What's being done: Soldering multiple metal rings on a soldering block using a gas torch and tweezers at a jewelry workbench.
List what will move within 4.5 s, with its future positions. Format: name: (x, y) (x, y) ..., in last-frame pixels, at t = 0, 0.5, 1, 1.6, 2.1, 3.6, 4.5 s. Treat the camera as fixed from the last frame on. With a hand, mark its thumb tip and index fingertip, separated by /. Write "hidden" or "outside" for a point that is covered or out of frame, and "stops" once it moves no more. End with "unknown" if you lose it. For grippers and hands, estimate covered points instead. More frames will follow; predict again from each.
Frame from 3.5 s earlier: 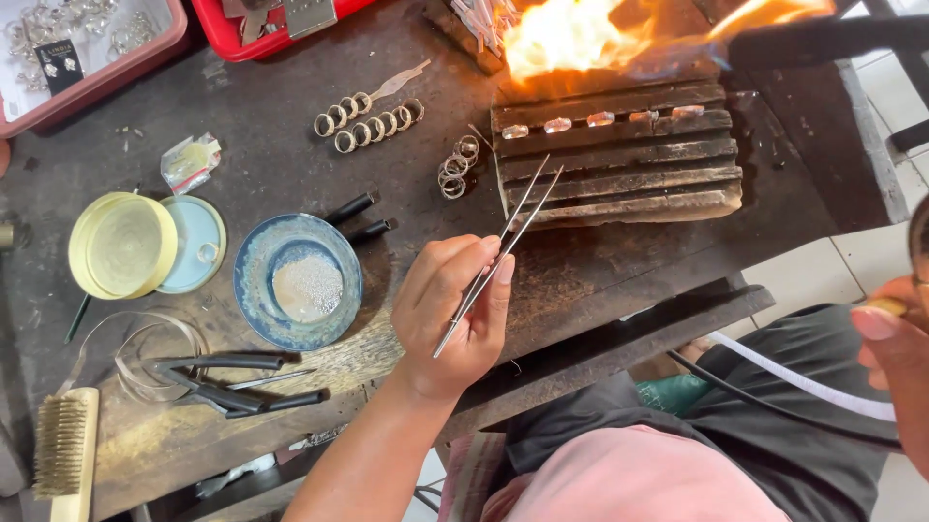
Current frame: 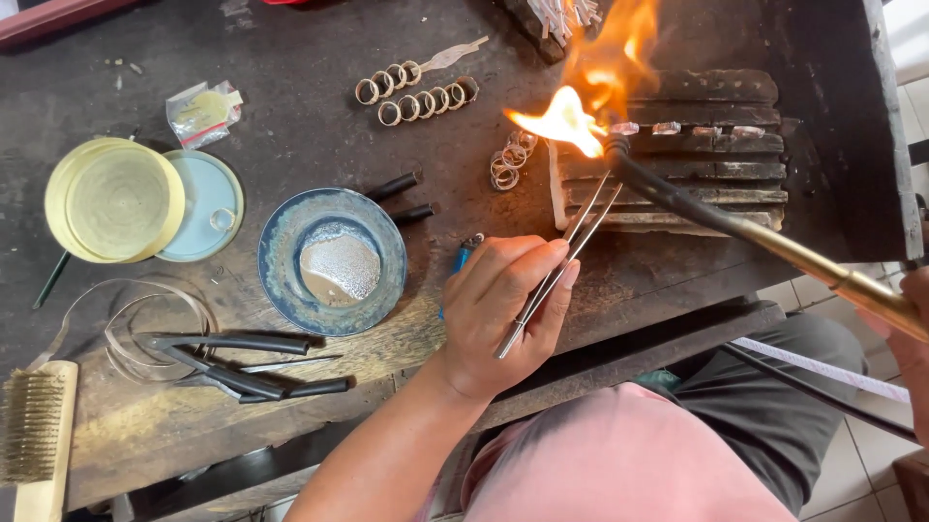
gas torch with curved black neck and brass handle: hidden hidden hidden (836, 203) (808, 198) (795, 209) (746, 214)
long metal tweezers: (556, 270) (555, 273) (565, 268) (582, 269) (590, 279) stops
left hand: (571, 266)/(565, 251) (569, 270)/(563, 254) (576, 271)/(570, 254) (591, 275)/(582, 258) (589, 302)/(584, 278) (596, 294)/(583, 272) (599, 295)/(585, 269)

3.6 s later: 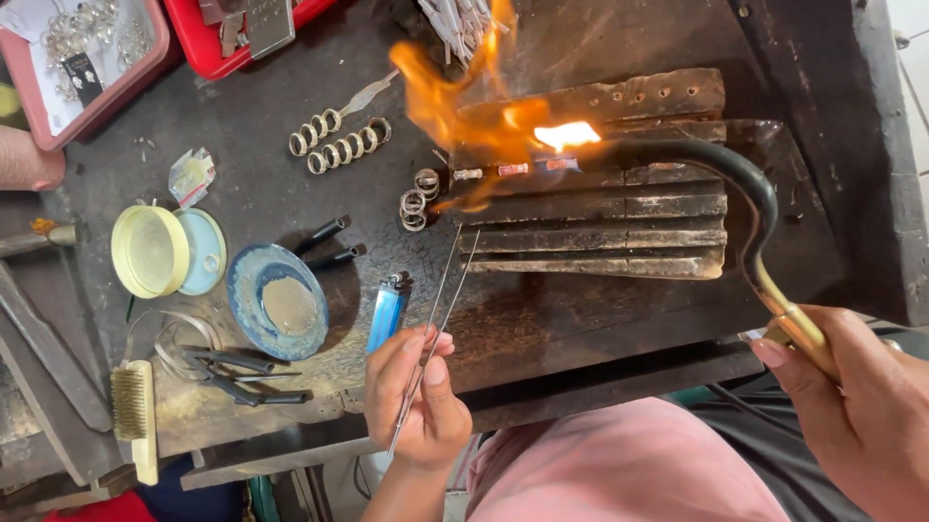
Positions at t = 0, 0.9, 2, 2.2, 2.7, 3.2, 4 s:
gas torch with curved black neck and brass handle: (758, 239) (689, 246) (753, 255) (678, 266) (734, 266) (804, 257) (771, 255)
long metal tweezers: (433, 341) (428, 343) (373, 370) (371, 330) (373, 327) (393, 316) (432, 299)
left hand: (430, 364)/(420, 341) (430, 366)/(419, 340) (379, 380)/(369, 359) (382, 341)/(365, 323) (386, 332)/(368, 320) (409, 318)/(382, 311) (446, 305)/(421, 301)
right hand: (769, 353)/(783, 325) (740, 345)/(753, 322) (740, 383)/(770, 375) (698, 384)/(730, 388) (716, 381)/(742, 376) (751, 376)/(769, 378) (735, 368)/(751, 382)

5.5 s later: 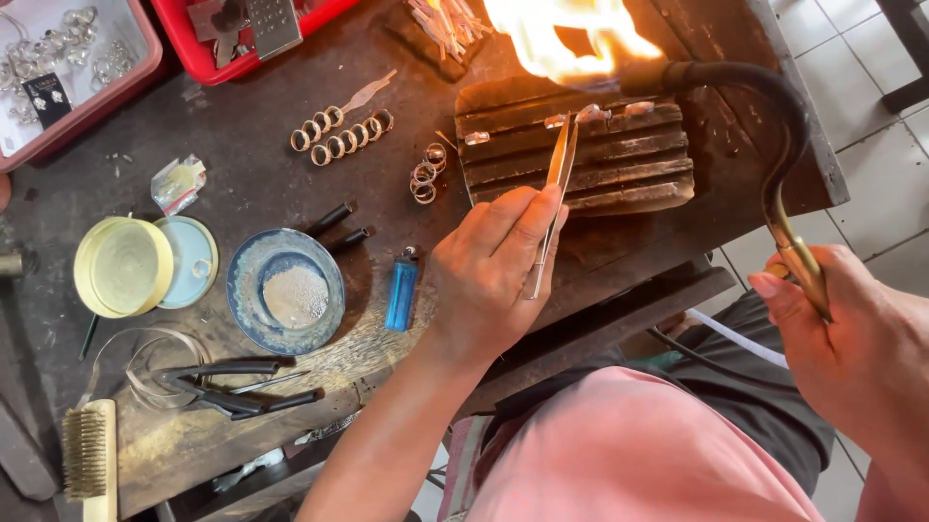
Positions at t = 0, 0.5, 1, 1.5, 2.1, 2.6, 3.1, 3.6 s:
gas torch with curved black neck and brass handle: (775, 178) (666, 191) (695, 175) (692, 186) (672, 182) (633, 194) (647, 167) (718, 198)
long metal tweezers: (552, 206) (384, 252) (368, 264) (369, 269) (367, 266) (359, 263) (383, 268) (389, 265)
left hand: (559, 215)/(557, 194) (398, 262)/(378, 244) (384, 272)/(363, 255) (381, 275)/(359, 259) (376, 274)/(357, 262) (371, 272)/(346, 256) (394, 276)/(376, 263) (400, 272)/(384, 259)
right hand: (771, 277)/(778, 294) (703, 279)/(719, 267) (709, 274)/(719, 277) (710, 279)/(732, 275) (699, 282)/(726, 273) (681, 283)/(706, 282) (680, 267)/(703, 260) (720, 295)/(743, 276)

